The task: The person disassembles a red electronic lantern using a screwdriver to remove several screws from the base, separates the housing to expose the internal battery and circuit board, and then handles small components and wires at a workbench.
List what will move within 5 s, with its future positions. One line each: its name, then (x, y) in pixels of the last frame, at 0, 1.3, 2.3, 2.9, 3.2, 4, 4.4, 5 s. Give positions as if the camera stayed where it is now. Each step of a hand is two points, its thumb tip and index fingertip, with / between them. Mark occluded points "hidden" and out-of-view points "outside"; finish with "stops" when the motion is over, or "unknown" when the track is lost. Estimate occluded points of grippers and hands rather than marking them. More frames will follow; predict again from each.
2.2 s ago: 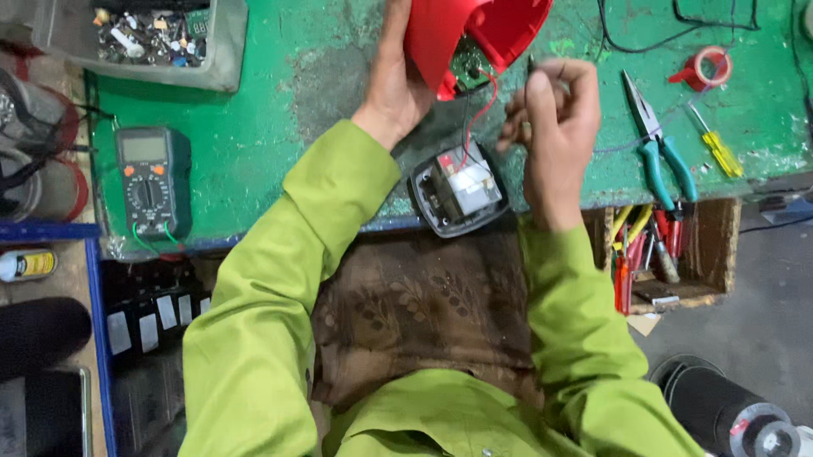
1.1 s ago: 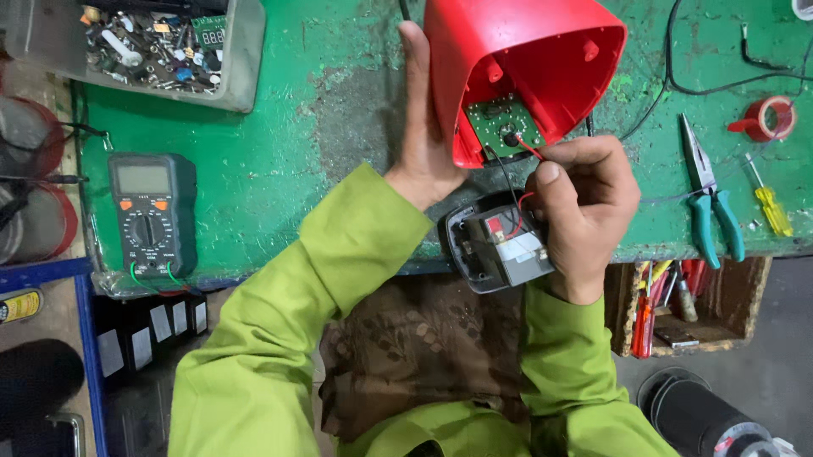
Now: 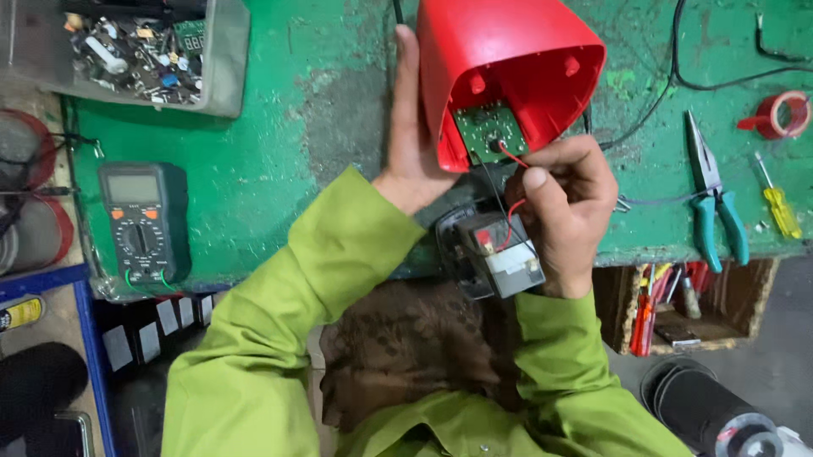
red lantern housing: (508, 74) (499, 105) hidden (476, 101) (486, 98) (484, 106) (484, 111) (488, 115)
black lantern base with grey battery: (490, 251) (491, 250) (503, 232) stops
left hand: (403, 40)/(498, 18) (415, 62)/(470, 68) unknown
right hand: (527, 171)/(537, 169) (476, 287)/(530, 233) (578, 270)/(602, 218) (594, 254)/(603, 230) (598, 250)/(601, 229) stops

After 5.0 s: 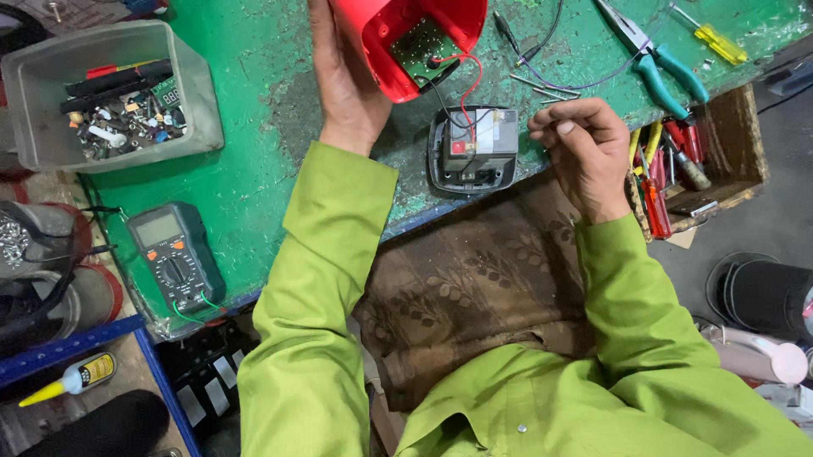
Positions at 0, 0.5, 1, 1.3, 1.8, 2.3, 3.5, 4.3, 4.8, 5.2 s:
red lantern housing: (409, 38) (410, 38) (401, 30) (409, 31) (408, 26) (409, 25) (398, 52) (416, 95) stops
black lantern base with grey battery: (473, 150) (473, 150) (473, 150) (473, 150) (473, 150) (473, 150) (479, 148) (476, 142) (440, 170) (430, 173)
left hand: (317, 8)/outside (315, 10)/outside (288, 10)/outside (298, 14)/outside (298, 13)/outside (296, 15)/outside (311, 9)/outside (492, 208)/(441, 160) (481, 219)/(402, 165) (467, 221)/(399, 165)
right hand: (559, 123)/(555, 114) (559, 122)/(558, 113) (558, 120)/(557, 111) (558, 119)/(558, 111) (558, 120)/(557, 111) (557, 120)/(557, 111) (524, 176)/(527, 127) (518, 202)/(528, 104) (508, 203)/(504, 159) (506, 206)/(497, 170)

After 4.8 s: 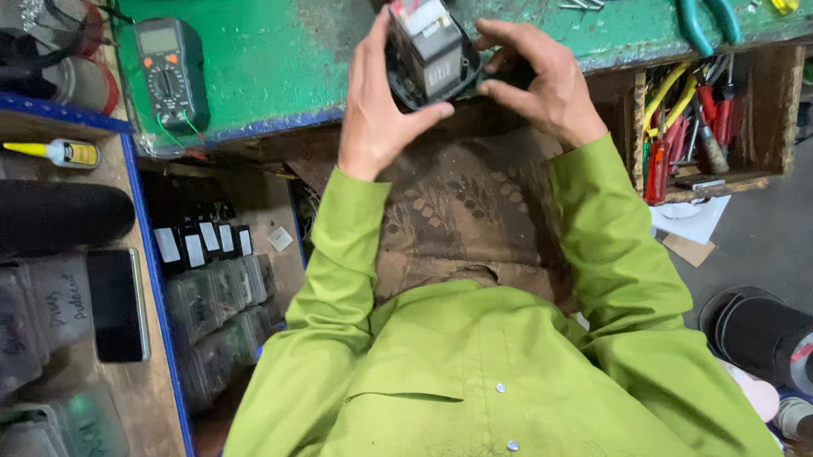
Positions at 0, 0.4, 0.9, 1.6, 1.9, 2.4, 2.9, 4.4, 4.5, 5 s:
left hand: (452, 107)/(379, 12) (431, 92)/(375, 9) (428, 93)/(379, 17) (432, 100)/(374, 9) (436, 109)/(379, 13) (438, 120)/(381, 16) (444, 114)/(384, 16) stops
right hand: (478, 87)/(479, 26) (475, 89)/(471, 41) (475, 90)/(470, 49) (476, 87)/(472, 46) (476, 86)/(473, 49) (475, 86)/(470, 54) (480, 84)/(476, 53) (479, 74)/(476, 47) (479, 73)/(475, 46) (483, 60)/(475, 36)

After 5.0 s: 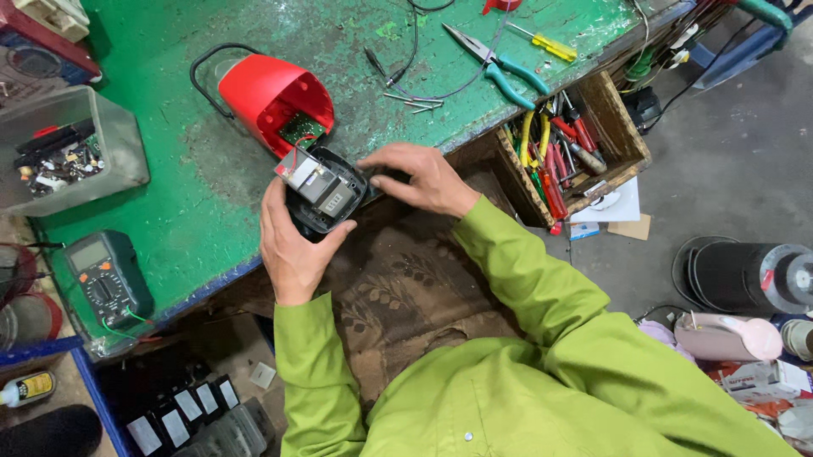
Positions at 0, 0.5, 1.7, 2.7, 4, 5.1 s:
black lantern base with grey battery: (323, 189) (317, 187) (304, 177) stops
thin black cable: (432, 8) (431, 11) (425, 183) (516, 204) hidden (325, 348)
left hand: (356, 225)/(282, 178) (349, 216)/(273, 175) (461, 311)/(465, 306) (318, 331)/(308, 340) (279, 322)/(276, 316) (167, 272)/(74, 304)
right hand: (372, 179)/(358, 165) (394, 50)/(398, 29) (451, 291)/(435, 286) (639, 82)/(599, 61) (540, 176)/(555, 150) (273, 280)/(244, 251)

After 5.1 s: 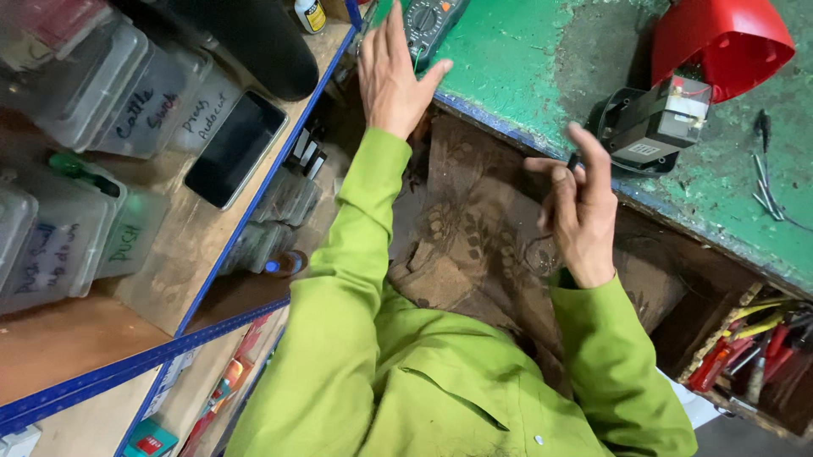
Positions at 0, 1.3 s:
thin black cable: (540, 254) (551, 211)
dark grey digital multimeter: (429, 23) (483, 130)
left hand: (449, 61)/(393, 4) (504, 149)/(467, 98)
right hand: (563, 168)/(583, 127) (482, 124)/(496, 101)

